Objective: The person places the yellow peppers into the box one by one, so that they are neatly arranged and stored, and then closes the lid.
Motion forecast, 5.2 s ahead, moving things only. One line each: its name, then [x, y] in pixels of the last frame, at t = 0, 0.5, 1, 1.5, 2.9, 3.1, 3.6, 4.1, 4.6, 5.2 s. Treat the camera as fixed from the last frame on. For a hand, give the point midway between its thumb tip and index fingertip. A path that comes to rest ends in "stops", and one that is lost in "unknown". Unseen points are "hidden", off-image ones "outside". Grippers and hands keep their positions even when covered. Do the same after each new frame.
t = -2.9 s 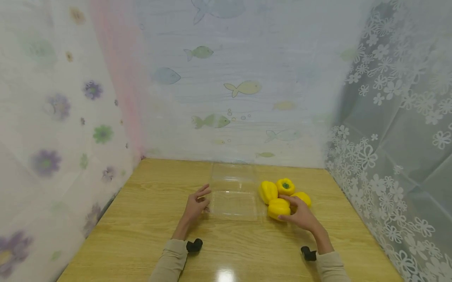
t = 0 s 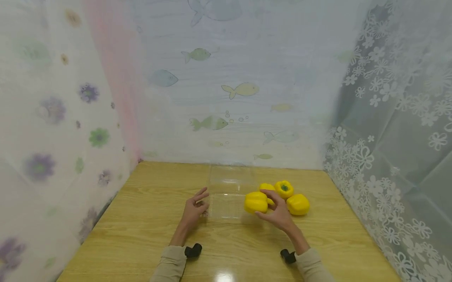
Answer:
yellow bell pepper: [256, 202] [252, 201] [246, 202] [241, 203] [229, 201] [228, 201] [226, 201] [221, 197] stops
right hand: [256, 201] [252, 200] [246, 200] [240, 199] [228, 196] [227, 195] [226, 195] [224, 193] stops

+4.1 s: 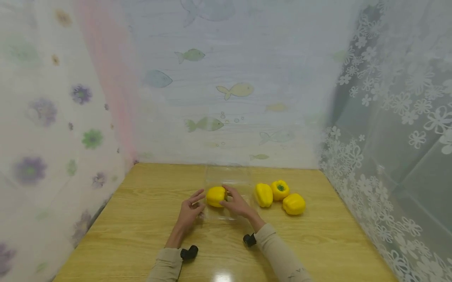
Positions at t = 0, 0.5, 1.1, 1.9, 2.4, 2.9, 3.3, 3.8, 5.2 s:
right hand: [219, 193] [218, 190] [217, 191] [221, 186] [233, 175] [248, 179] [258, 184] [260, 190] [263, 195]

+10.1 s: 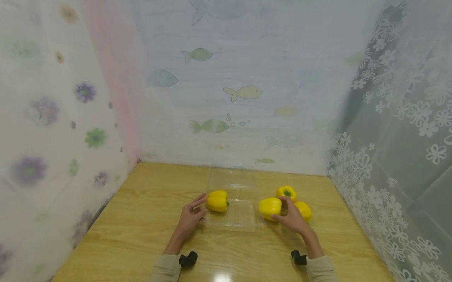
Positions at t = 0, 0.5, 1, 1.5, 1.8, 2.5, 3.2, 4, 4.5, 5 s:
yellow bell pepper: [270, 208] [272, 208] [275, 205] [274, 200] [272, 199] [258, 196] [250, 196] [241, 197] stops
right hand: [272, 206] [275, 206] [277, 204] [277, 200] [274, 200] [262, 197] [253, 196] [245, 195] stops

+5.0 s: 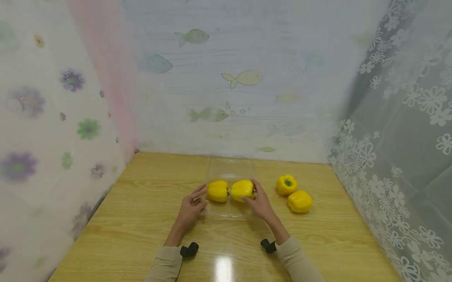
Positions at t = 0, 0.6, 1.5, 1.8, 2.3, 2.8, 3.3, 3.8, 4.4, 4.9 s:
right hand: [245, 187] [242, 188] [243, 187] [243, 187] [242, 187] [242, 187] [246, 186] [258, 180] [282, 187] [301, 189]

